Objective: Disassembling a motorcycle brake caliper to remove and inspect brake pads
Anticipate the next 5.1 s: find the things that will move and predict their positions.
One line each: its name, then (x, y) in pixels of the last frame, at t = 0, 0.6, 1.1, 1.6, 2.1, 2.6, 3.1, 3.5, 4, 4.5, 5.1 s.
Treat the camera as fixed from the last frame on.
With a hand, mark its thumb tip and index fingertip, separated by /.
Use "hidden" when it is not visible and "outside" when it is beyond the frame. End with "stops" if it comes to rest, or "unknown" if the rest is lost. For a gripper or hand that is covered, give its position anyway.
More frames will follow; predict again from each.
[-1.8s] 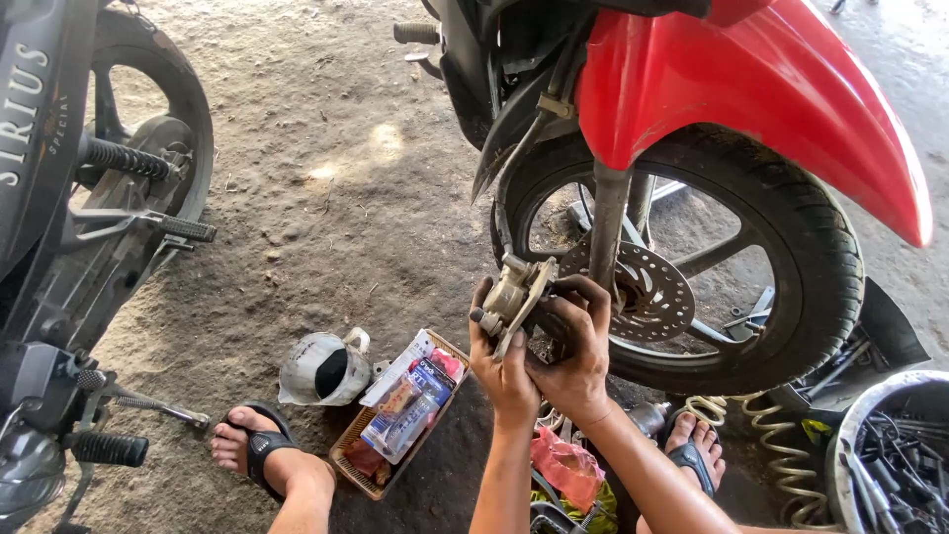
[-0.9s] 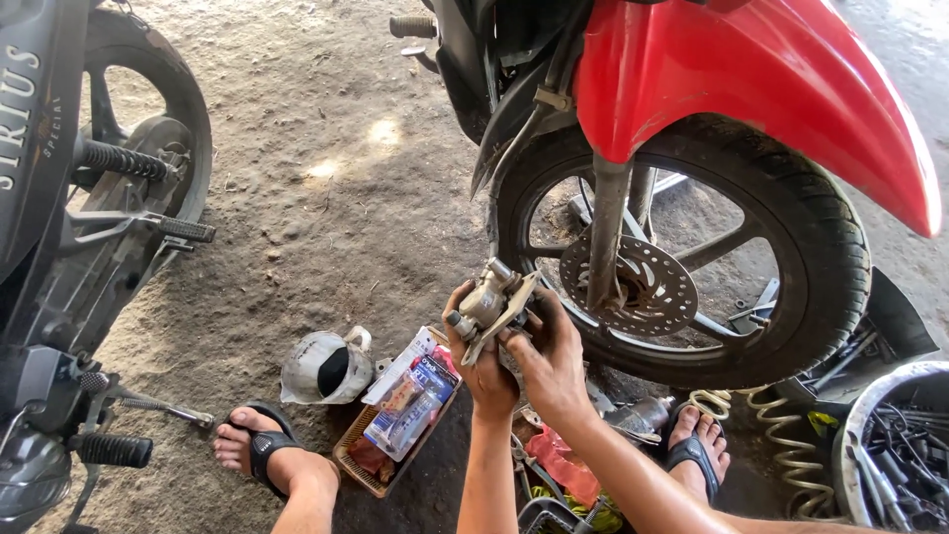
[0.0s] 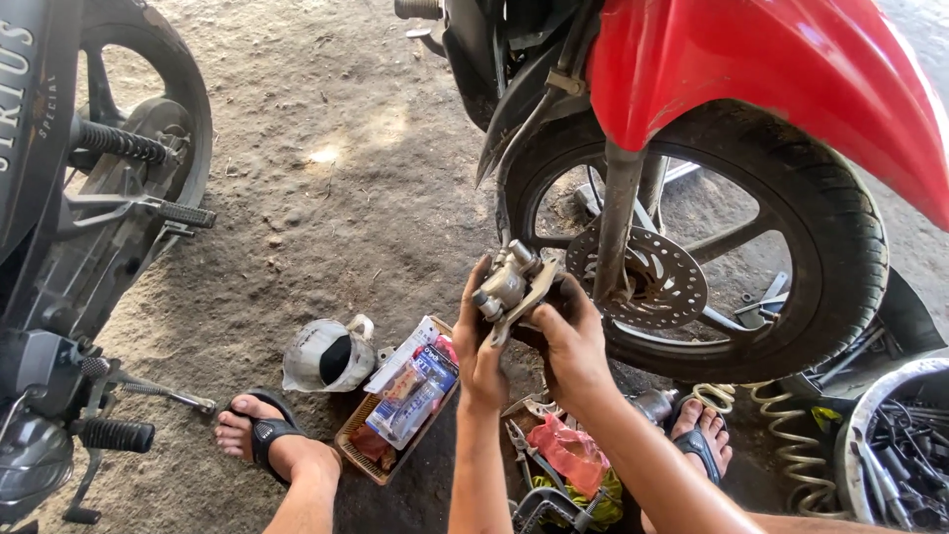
silver brake caliper: (515, 291) (527, 279) (542, 276) (553, 272) (574, 269) (551, 272) (554, 270) (517, 291) (516, 279) (515, 307) (504, 304)
left hand: (503, 328)/(483, 258) (506, 313)/(492, 258) (527, 310)/(502, 260) (542, 304)/(515, 252) (526, 304)/(530, 246) (512, 327)/(491, 255) (527, 323)/(498, 259) (501, 326)/(466, 259) (516, 309)/(469, 254) (505, 326)/(483, 281) (483, 323)/(467, 280)
right hand: (520, 311)/(526, 277) (546, 303)/(539, 264) (563, 297)/(542, 263) (561, 318)/(587, 265) (582, 301)/(568, 309) (567, 314)/(580, 254) (574, 324)/(585, 260) (511, 342)/(565, 279) (559, 319)/(562, 283) (552, 289)/(528, 297) (532, 303)/(539, 318)

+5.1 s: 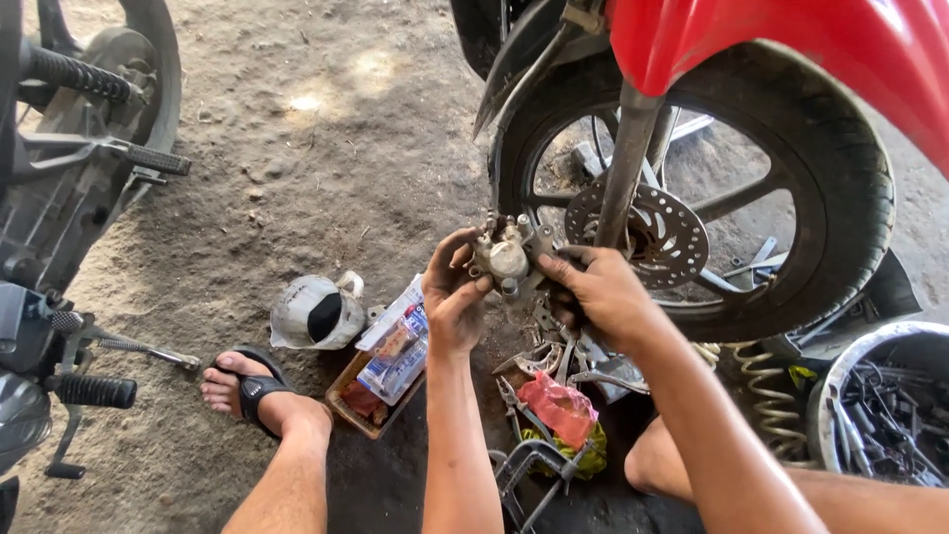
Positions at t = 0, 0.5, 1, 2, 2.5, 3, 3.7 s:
silver brake caliper: (509, 258) (493, 256) (499, 255) (484, 250) (477, 246) (487, 238) (520, 223)
dark metal C-clamp: (535, 466) (535, 466) (509, 498) (557, 368) (545, 412) stops
small metal piece: hidden hidden hidden (519, 527) (534, 454) (555, 353) hidden
left hand: (486, 277)/(470, 232) (460, 264)/(463, 217) (473, 253)/(481, 212) (444, 246)/(462, 207) (438, 245)/(458, 206) (445, 241)/(476, 204) (495, 228)/(530, 205)
right hand: (539, 256)/(544, 273) (536, 317)/(534, 329) (496, 454)/(498, 456) (551, 391)/(577, 359) (477, 533)/(464, 526) (532, 357)/(531, 340) (533, 221)/(547, 229)

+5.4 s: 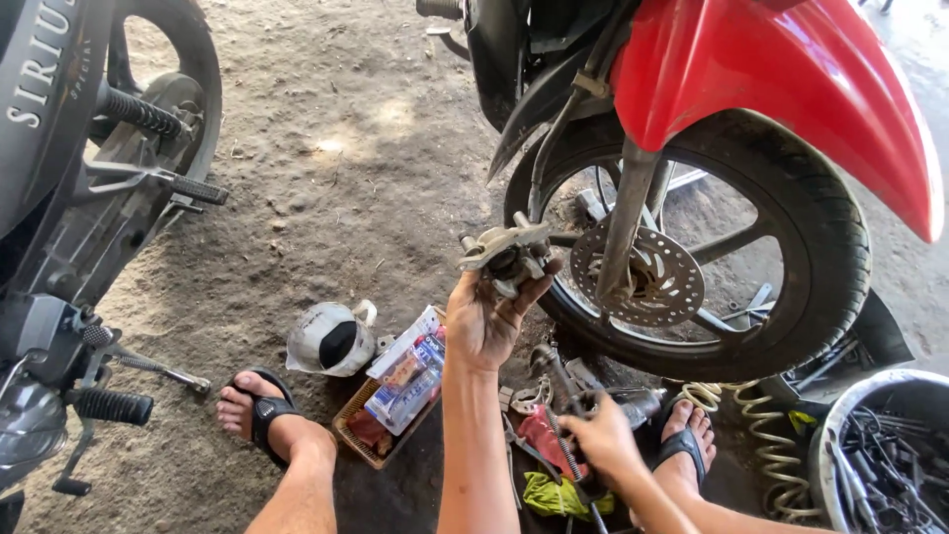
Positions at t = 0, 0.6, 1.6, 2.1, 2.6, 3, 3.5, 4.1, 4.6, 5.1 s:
silver brake caliper: (507, 254) (528, 264) (521, 260) (514, 258) (529, 261) (529, 260) (544, 252) (544, 242) stops
dark metal C-clamp: (574, 415) (637, 300) (575, 260) (582, 257) (599, 260) (606, 259) (619, 254) (628, 245) stops
left hand: (473, 261)/(515, 245) (504, 276)/(528, 261) (522, 319)/(503, 251) (552, 316)/(512, 273) (556, 321)/(526, 259) (569, 323)/(527, 255) (578, 321)/(543, 251) (580, 305)/(539, 236) (594, 304)/(541, 242) (578, 317)/(526, 235)
right hand: (570, 416)/(582, 401) (641, 321)/(636, 329) (585, 261)/(569, 261) (590, 270)/(577, 285) (609, 269)/(590, 270) (619, 271)/(604, 289) (633, 263)/(623, 281) (635, 263)/(620, 273) (637, 264)/(620, 276) (639, 262)/(619, 257)

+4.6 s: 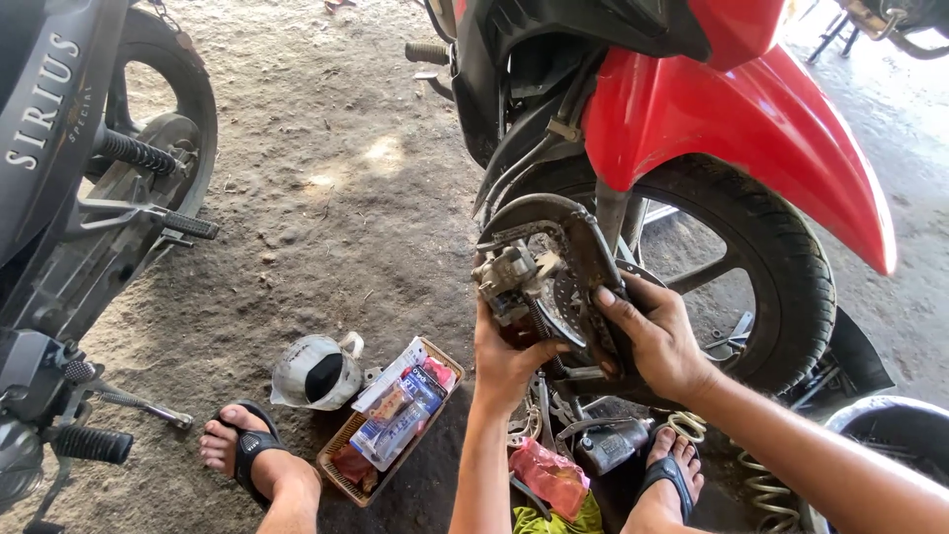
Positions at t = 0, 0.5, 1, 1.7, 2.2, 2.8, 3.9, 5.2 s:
silver brake caliper: (513, 276) (516, 275) (518, 277) (523, 283) (522, 286) (526, 280) (509, 308) (523, 295)
dark metal C-clamp: (592, 277) (593, 282) (592, 290) (608, 297) (611, 300) (616, 298) (565, 327) (536, 382)
left hand: (565, 337)/(515, 277) (550, 350)/(501, 270) (542, 344)/(492, 267) (551, 355)/(489, 266) (549, 349)/(479, 257) (551, 343)/(481, 257) (498, 326)/(495, 286) (449, 323)/(497, 302)
right hand: (603, 299)/(589, 310) (606, 296)/(588, 291) (604, 301)/(589, 297) (619, 304)/(603, 315) (628, 312)/(613, 322) (632, 301)/(617, 315) (572, 355)/(571, 325) (661, 400)/(650, 359)

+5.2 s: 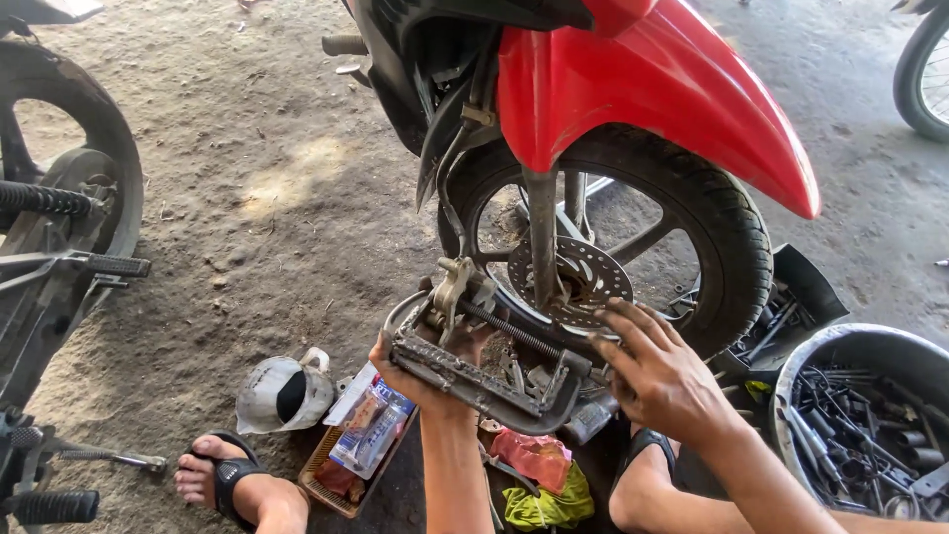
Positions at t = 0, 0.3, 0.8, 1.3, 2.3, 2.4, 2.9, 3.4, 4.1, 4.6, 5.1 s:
silver brake caliper: (454, 294) (455, 297) (460, 299) (455, 296) (467, 291) (468, 291) (460, 293) (475, 286) (469, 285) (456, 289) (453, 293)
dark metal C-clamp: (477, 380) (463, 386) (477, 384) (477, 377) (490, 373) (492, 373) (481, 379) (490, 371) (491, 364) (480, 372) (466, 379)
left hand: (380, 334)/(428, 305) (370, 336)/(433, 288) (386, 346)/(437, 291) (378, 340)/(421, 300) (392, 334)/(428, 299) (394, 336)/(430, 297) (378, 336)/(424, 282) (394, 326)/(436, 298) (394, 326)/(438, 302) (385, 330)/(421, 296) (375, 337)/(416, 284)
right hand: (610, 373)/(593, 335) (593, 402)/(594, 343) (596, 374)/(575, 343) (616, 393)/(632, 346) (614, 342)/(641, 365) (627, 319)/(662, 371) (614, 364)/(636, 306) (630, 297)/(634, 312) (618, 347)/(624, 354) (623, 349)/(548, 392) (583, 380)/(570, 342)

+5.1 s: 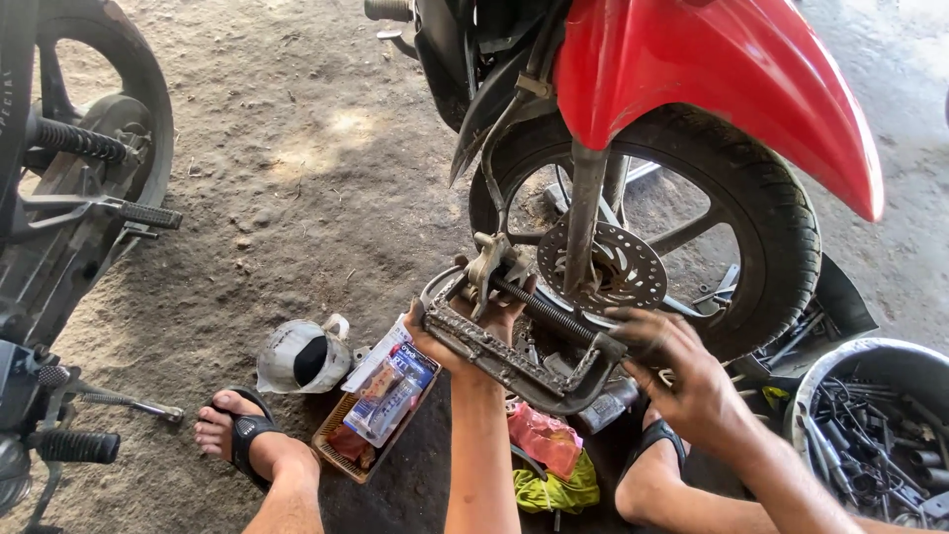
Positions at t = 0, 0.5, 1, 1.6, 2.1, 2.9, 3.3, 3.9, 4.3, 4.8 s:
silver brake caliper: (497, 270) (483, 272) (476, 277) (481, 285) (486, 292) (490, 296) (486, 299) (499, 300) stops
dark metal C-clamp: (504, 357) (493, 364) (479, 372) (468, 375) (466, 372) (453, 376) (450, 379) (449, 378) (449, 381) (457, 390)
left hand: (415, 307)/(460, 258) (402, 306)/(458, 262) (394, 299)/(442, 261) (395, 306)/(440, 283) (393, 312)/(443, 266) (388, 335)/(441, 261) (377, 345)/(431, 257) (389, 359)/(436, 265) (379, 329)/(446, 248) (390, 332)/(464, 259)
right hand: (623, 370)/(614, 330) (591, 373)/(584, 389) (602, 328)/(571, 289) (519, 334)/(526, 334) (515, 344)/(519, 345) (506, 355)/(514, 347) (499, 349)/(512, 331) (488, 367)/(508, 345) (494, 356)/(512, 360) (514, 367)/(527, 347)

